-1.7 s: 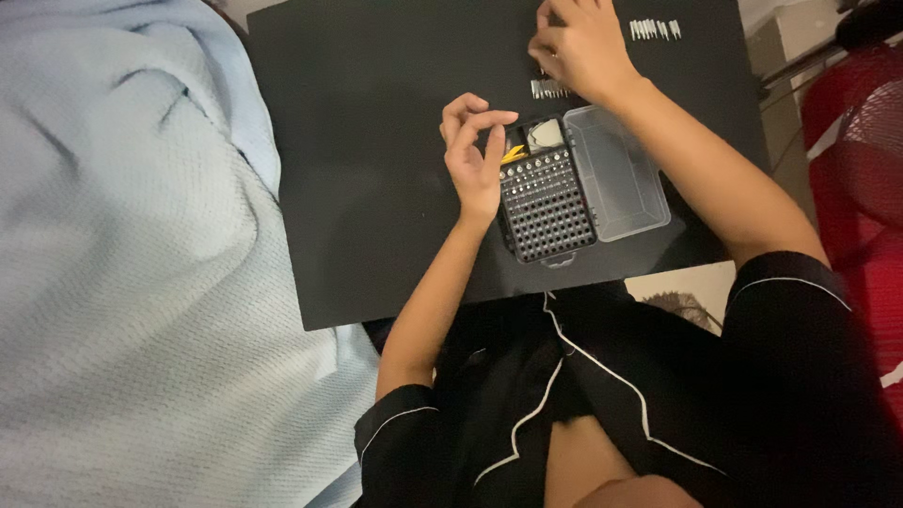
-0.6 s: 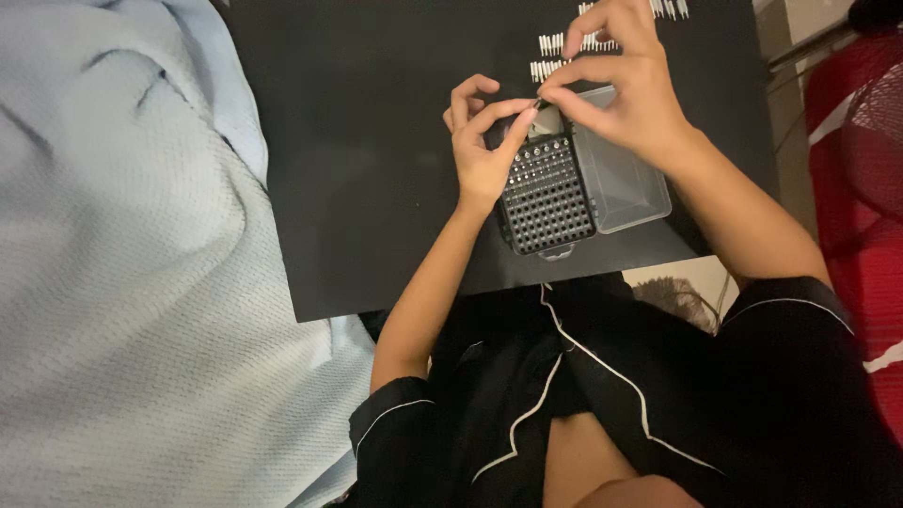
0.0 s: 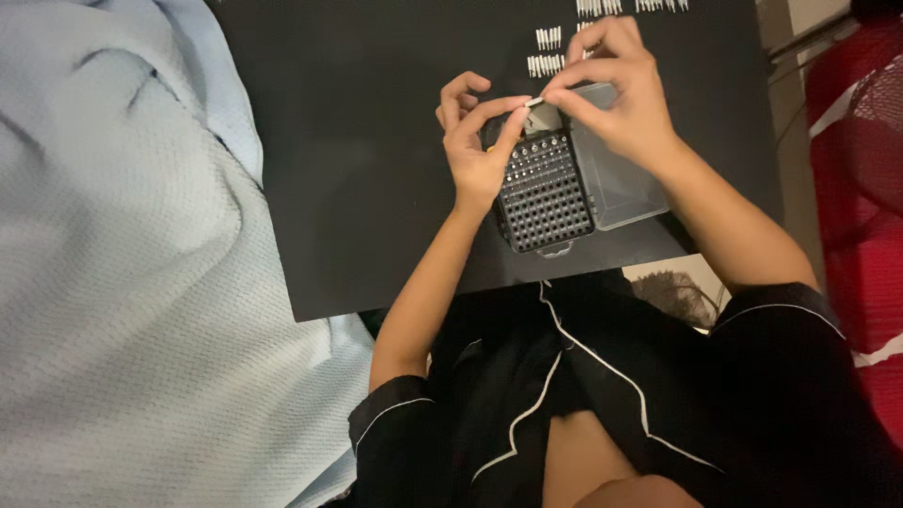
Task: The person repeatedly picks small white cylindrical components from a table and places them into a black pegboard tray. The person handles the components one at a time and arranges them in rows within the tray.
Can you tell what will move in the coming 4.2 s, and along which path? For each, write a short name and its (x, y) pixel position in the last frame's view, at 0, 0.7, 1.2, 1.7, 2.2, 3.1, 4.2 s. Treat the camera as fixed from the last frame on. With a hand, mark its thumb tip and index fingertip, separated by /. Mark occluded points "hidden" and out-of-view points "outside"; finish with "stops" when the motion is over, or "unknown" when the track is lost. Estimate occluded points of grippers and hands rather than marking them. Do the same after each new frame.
small silver screwdriver bit: (535, 102) (532, 104) (535, 103) (533, 102) (534, 102) (534, 188) hidden
left hand: (529, 116)/(523, 101) (529, 115)/(524, 100) (530, 117)/(521, 107) (530, 118)/(521, 105) (529, 117)/(522, 105) (502, 124)/(522, 99) (499, 120)/(519, 103)
right hand: (550, 100)/(556, 91) (545, 106)/(546, 101) (549, 102)/(549, 99) (548, 101)/(549, 96) (548, 101)/(551, 92) (543, 202)/(552, 185) (538, 192)/(541, 186)

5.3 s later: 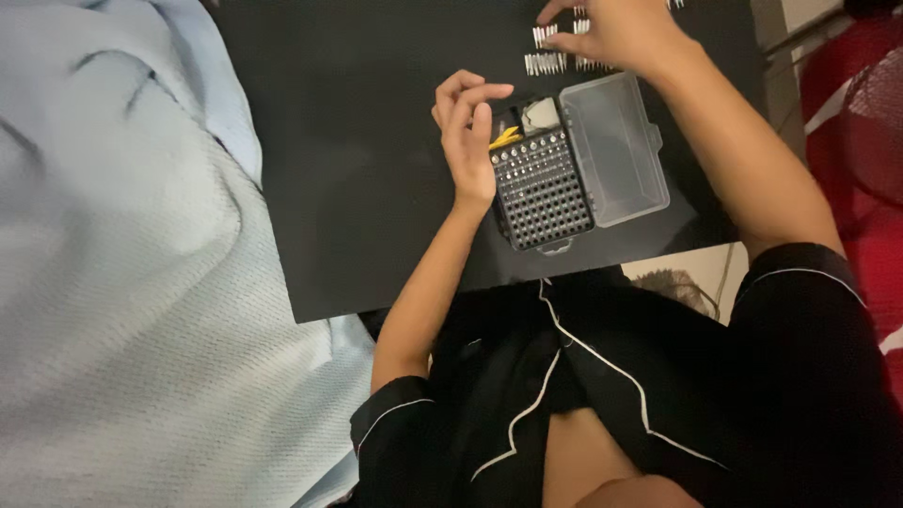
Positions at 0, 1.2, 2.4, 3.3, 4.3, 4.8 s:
small silver screwdriver bit: (535, 37) (538, 35) (523, 103) stops
small silver screwdriver bit: (539, 37) (543, 35) (526, 104) (519, 112) stops
left hand: (485, 106)/(506, 94) (504, 104)/(510, 92) (527, 122)/(520, 113) (526, 122)/(518, 112) (519, 118)/(509, 99) (520, 118)/(516, 104)
right hand: (546, 47)/(551, 20) (549, 55)/(549, 21) (539, 118)/(537, 94) (536, 106)/(535, 93) (531, 108)/(520, 109) (527, 116)/(523, 111)

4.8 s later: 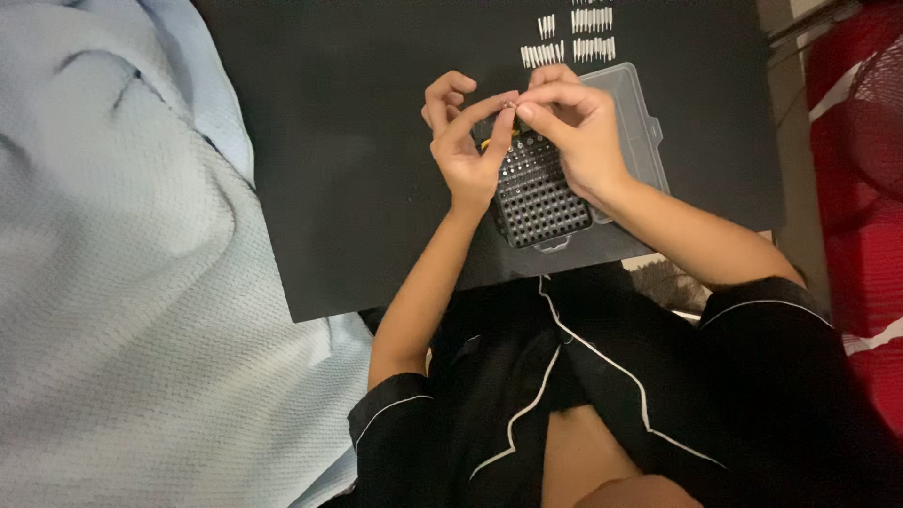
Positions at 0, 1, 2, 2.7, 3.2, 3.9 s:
small silver screwdriver bit: (514, 104) (522, 108) (552, 93) (556, 94) (552, 92) (523, 187)
right hand: (524, 113)/(519, 107) (530, 114)/(539, 101) (560, 88)/(563, 84) (564, 89)/(564, 85) (563, 89)/(559, 82) (532, 197)/(533, 183)

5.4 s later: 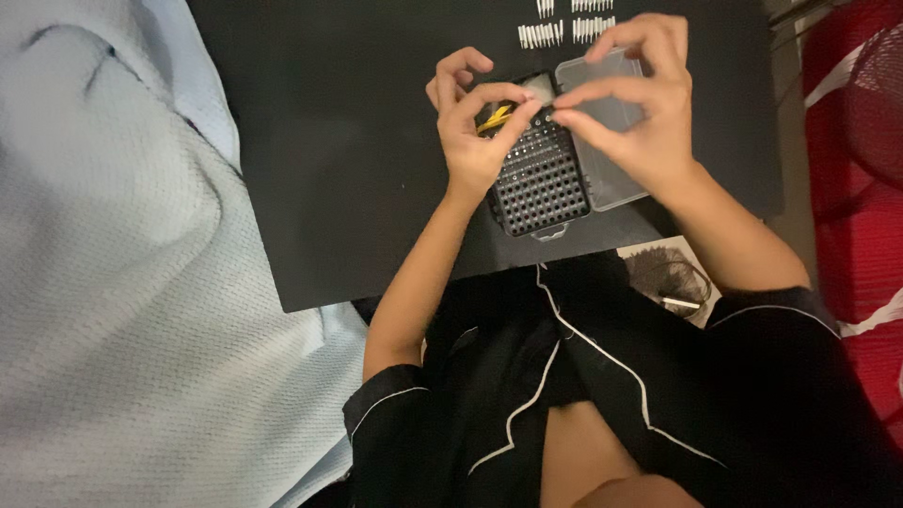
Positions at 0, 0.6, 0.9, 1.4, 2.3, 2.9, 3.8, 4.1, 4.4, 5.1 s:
small silver screwdriver bit: (538, 99) (543, 102) (542, 102) (547, 100) (544, 103) (547, 103) (530, 171) (529, 170) hidden hidden
left hand: (537, 109)/(526, 101) (546, 116)/(534, 104) (545, 113)/(533, 102) (547, 111)/(539, 101) (550, 114)/(537, 102) (551, 115)/(538, 105) (536, 107)/(526, 96) (536, 106)/(526, 95) (533, 104)/(526, 95) (529, 92)/(522, 84)
right hand: (560, 123)/(569, 109) (557, 108)/(564, 98) (558, 104)/(567, 94) (560, 103)/(562, 91) (559, 105)/(563, 93) (563, 102)/(572, 97) (538, 180)/(542, 160) (536, 180)/(539, 162) (548, 186)/(545, 160) (552, 11)/outside

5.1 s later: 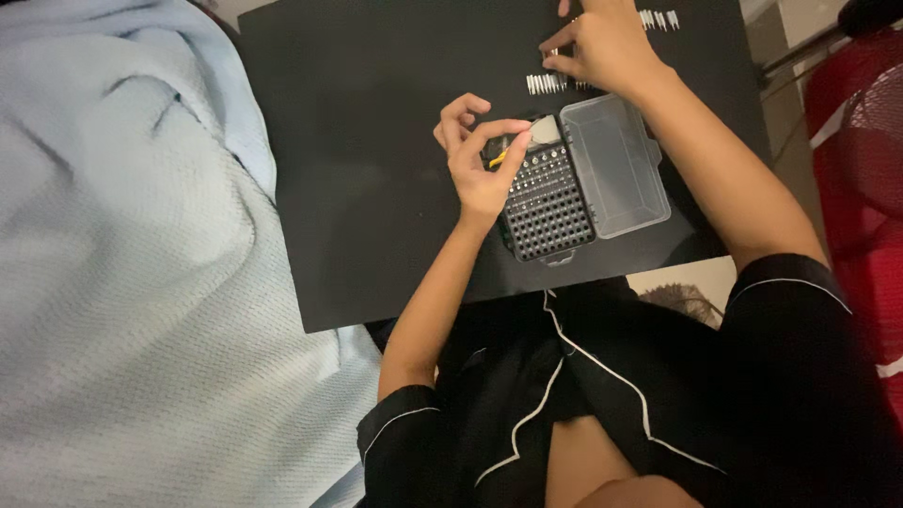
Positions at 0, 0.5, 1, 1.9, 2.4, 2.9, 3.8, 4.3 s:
small silver screwdriver bit: (546, 55) (546, 55) (540, 58) (538, 141) stops
left hand: (531, 137)/(524, 130) (533, 138)/(526, 131) (531, 138)/(526, 131) (537, 148)/(531, 141) (530, 145)/(528, 138) (531, 144)/(531, 135) (533, 153)/(534, 142) (536, 155)/(534, 143)
right hand: (554, 71)/(551, 51) (551, 72)/(549, 51) (548, 77)/(548, 53) (555, 163)/(543, 136) (552, 160)/(553, 137) (547, 151)/(550, 140) (554, 146)/(559, 137) (553, 144)/(561, 136)

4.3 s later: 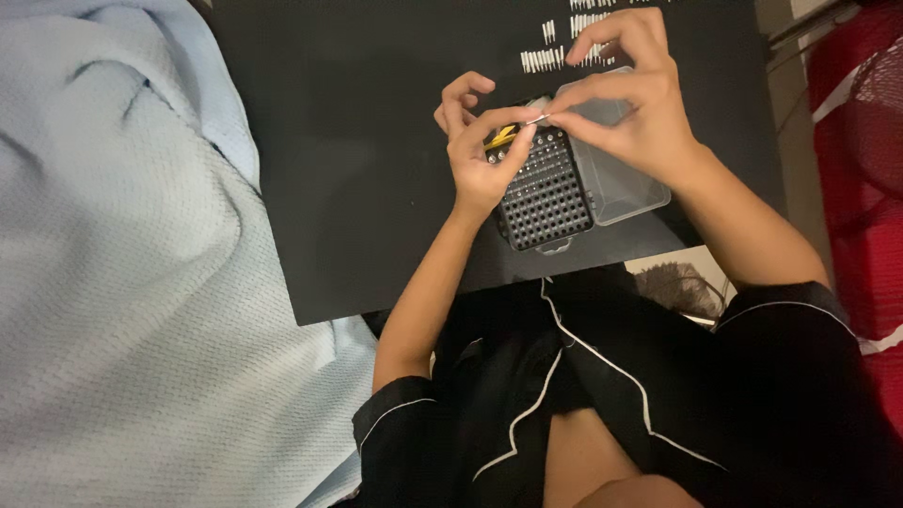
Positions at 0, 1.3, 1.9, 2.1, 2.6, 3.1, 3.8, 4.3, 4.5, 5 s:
small silver screwdriver bit: (539, 119) (544, 120) (541, 126) (551, 121) (543, 184) (540, 188) hidden hidden hidden hidden
right hand: (552, 120)/(560, 112) (552, 129)/(563, 115) (548, 134)/(554, 117) (566, 124)/(571, 113) (551, 197)/(553, 182) (551, 198)/(552, 186) (574, 141)/(581, 124) (559, 33)/(556, 11) (557, 41)/(554, 15) (553, 44)/(555, 21)

